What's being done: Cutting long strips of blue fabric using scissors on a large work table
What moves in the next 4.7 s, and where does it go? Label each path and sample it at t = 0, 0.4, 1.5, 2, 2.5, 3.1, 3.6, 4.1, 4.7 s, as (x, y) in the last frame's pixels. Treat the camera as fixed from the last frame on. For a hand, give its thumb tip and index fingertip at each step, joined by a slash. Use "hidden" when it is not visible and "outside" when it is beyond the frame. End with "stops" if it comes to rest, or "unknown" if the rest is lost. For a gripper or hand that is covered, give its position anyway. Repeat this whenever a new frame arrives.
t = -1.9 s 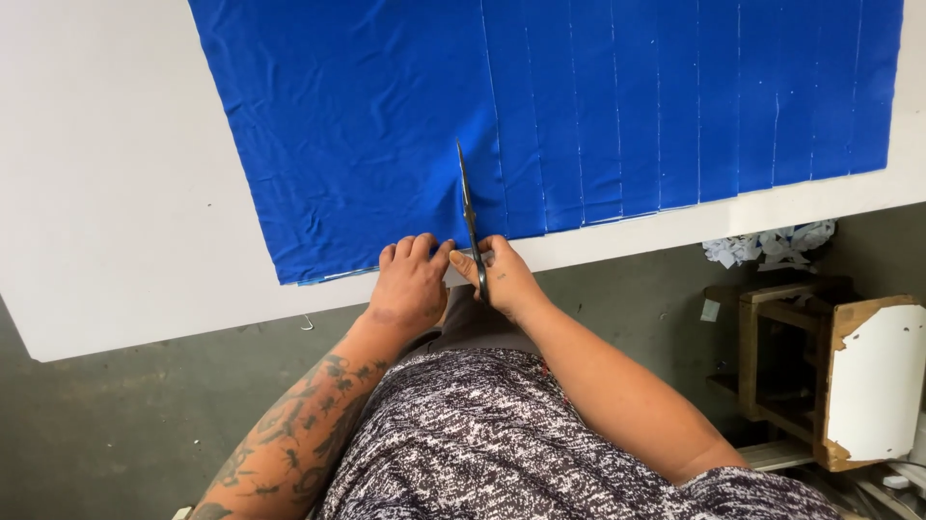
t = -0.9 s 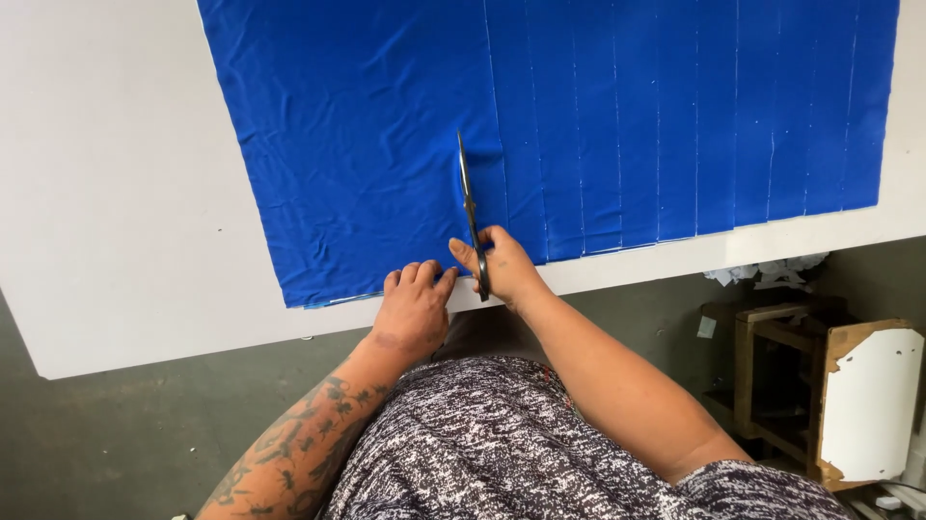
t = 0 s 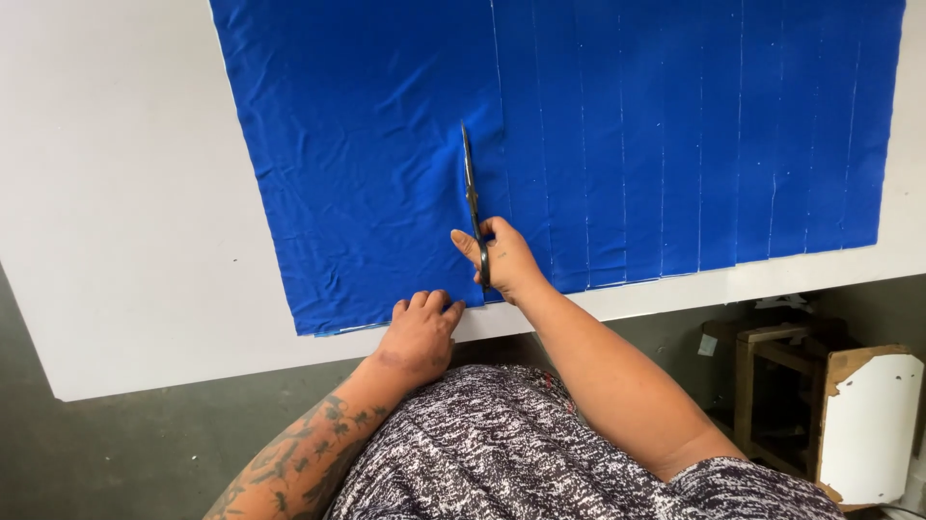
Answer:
large black-handled scissors: (475, 205) (472, 179) (470, 142) (467, 123) (462, 89) (459, 56) (449, 13) outside outside
left hand: (449, 344)/(460, 308) (449, 339)/(457, 322) (244, 127)/(221, 105) stops
right hand: (449, 231)/(473, 238) (445, 200)/(470, 215) (442, 165)/(469, 179) (439, 146)/(465, 160) (436, 112)/(462, 130) (430, 75)/(456, 99) (424, 28)/(452, 63) outside/(448, 30) outside

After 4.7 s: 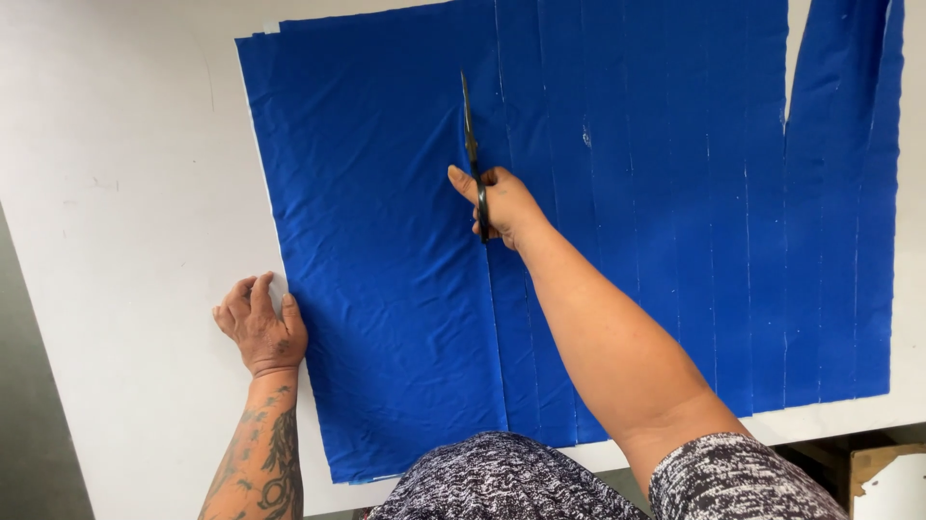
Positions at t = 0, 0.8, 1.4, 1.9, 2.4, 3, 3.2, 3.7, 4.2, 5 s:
large black-handled scissors: (473, 155) (468, 120) (465, 98) (463, 78) (493, 93) (530, 501) outside (484, 516) (479, 499) (481, 493)
left hand: (288, 296)/(269, 275) (289, 297)/(270, 275) (287, 298)/(269, 277) (287, 297)/(269, 275) (290, 292)/(274, 272) (382, 433)/(379, 410) (415, 480)/(411, 449) (428, 480)/(430, 443) (424, 475)/(429, 439) (432, 476)/(436, 442)
right hand: (449, 167)/(473, 189) (443, 133)/(469, 153) (441, 105)/(460, 139) (434, 84)/(466, 112) (460, 142)/(488, 141) outside/(532, 513) outside outside outside/(477, 511) outside/(481, 514)

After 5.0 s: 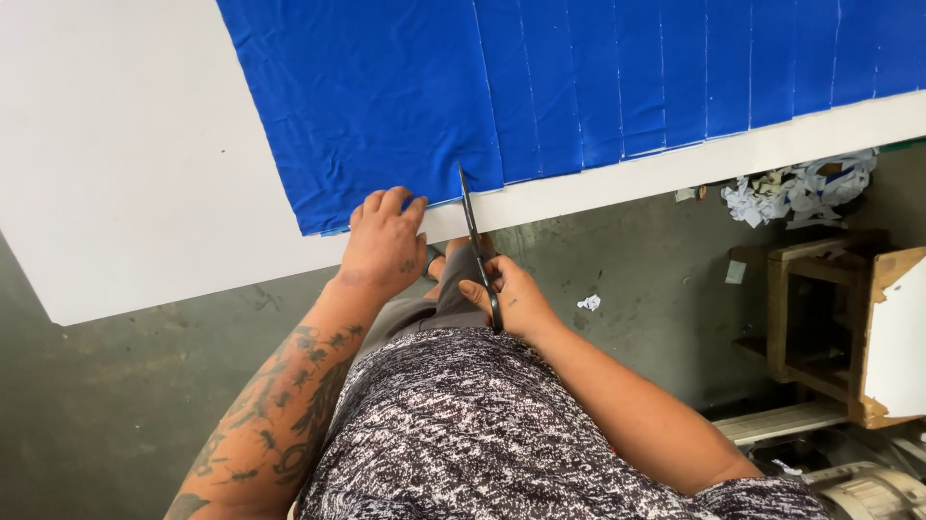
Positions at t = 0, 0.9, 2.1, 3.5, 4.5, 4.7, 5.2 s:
large black-handled scissors: (477, 246) (468, 202) (458, 143) (448, 86) (437, 25) (432, 12) outside
left hand: (422, 240)/(423, 203) (433, 232)/(442, 200) (429, 233)/(443, 206) (421, 221)/(444, 210) outside stops
right hand: (458, 284)/(480, 276) (441, 236)/(468, 233) (429, 175)/(461, 184) (418, 110)/(449, 128) (405, 51)/(441, 77) (401, 36)/(438, 63) outside/(432, 32)

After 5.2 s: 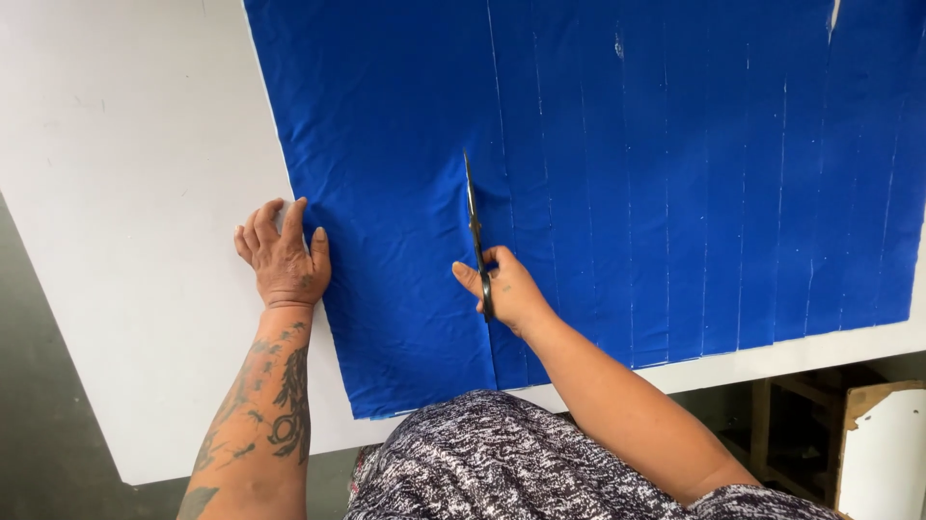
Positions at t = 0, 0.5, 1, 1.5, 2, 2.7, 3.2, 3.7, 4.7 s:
large black-handled scissors: (476, 234) (473, 223) (472, 200) (465, 170) (459, 135) (455, 101) (449, 70) (444, 52) (443, 32)
left hand: (319, 230)/(301, 201) (319, 230)/(302, 201) (319, 230)/(302, 200) (319, 231)/(302, 201) (319, 231)/(301, 200) (318, 232)/(300, 202) (318, 233)/(300, 204) (319, 234)/(299, 204) (329, 105)/(313, 66)
right hand: (449, 263)/(475, 265) (447, 251)/(473, 254) (445, 227)/(472, 232) (439, 194)/(466, 204) (432, 153)/(459, 173) (427, 119)/(454, 143) (420, 82)/(448, 114) (418, 67)/(442, 96) (417, 30)/(445, 76)

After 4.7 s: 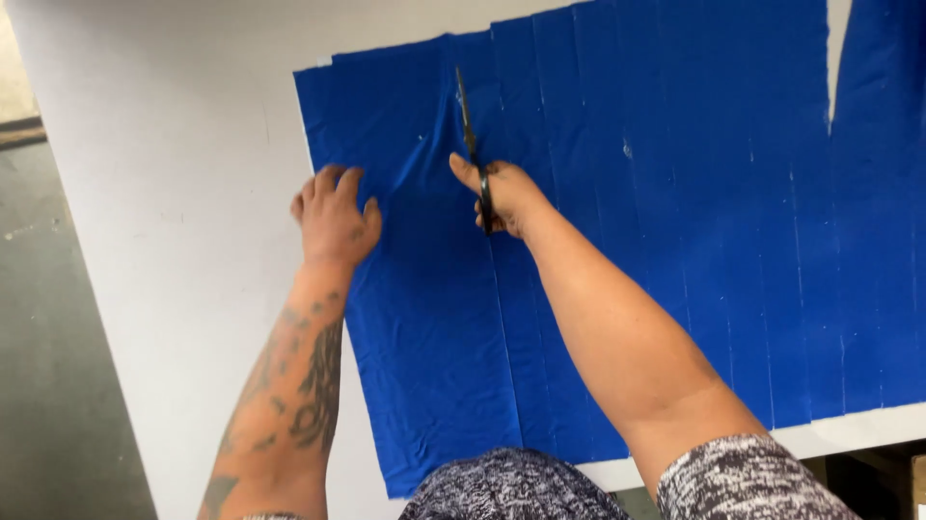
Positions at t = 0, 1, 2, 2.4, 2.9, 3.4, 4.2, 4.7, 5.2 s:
large black-handled scissors: (472, 149) (470, 144) (468, 125) (464, 106) (459, 96) (529, 354) outside outside (499, 517)
left hand: (372, 207)/(359, 177) (382, 109)/(370, 94) (402, 101)/(417, 44) (300, 342)/(268, 322) (309, 379)/(284, 361) (314, 372)/(284, 354) (459, 492)/(460, 459) (464, 482)/(479, 450) (462, 487)/(483, 455)
right hand: (450, 154)/(473, 180) (448, 158)/(473, 174) (443, 138)/(472, 158) (435, 117)/(465, 142) (430, 103)/(465, 122) (504, 406)/(525, 371) outside outside outside

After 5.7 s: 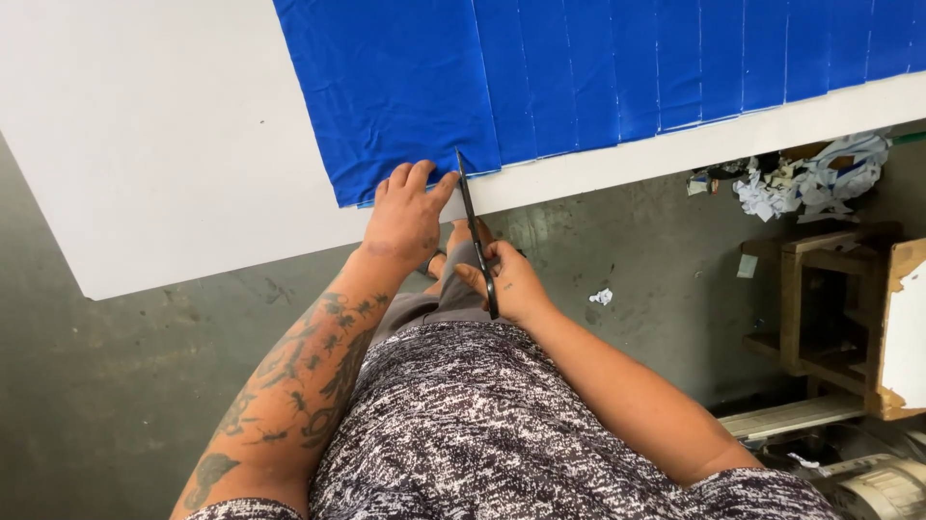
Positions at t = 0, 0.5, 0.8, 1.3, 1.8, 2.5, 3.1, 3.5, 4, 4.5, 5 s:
large black-handled scissors: (475, 233) (467, 202) (467, 197) (461, 175) (454, 145) (448, 112) (443, 79) (439, 53) (428, 11) outside outside
left hand: (427, 212)/(452, 180) (423, 226)/(446, 197) (425, 228)/(446, 201) (428, 229)/(444, 208) (429, 231)/(443, 211) (426, 226)/(440, 219) (338, 44)/outside (329, 3)/outside (333, 9)/outside stops
right hand: (454, 266)/(479, 261) (445, 236)/(471, 234) (441, 228)/(468, 228) (440, 210)/(464, 213) (430, 176)/(459, 185) (422, 142)/(453, 154) (415, 101)/(447, 122) (412, 83)/(446, 103) (400, 37)/(437, 65) outside/(428, 27) outside

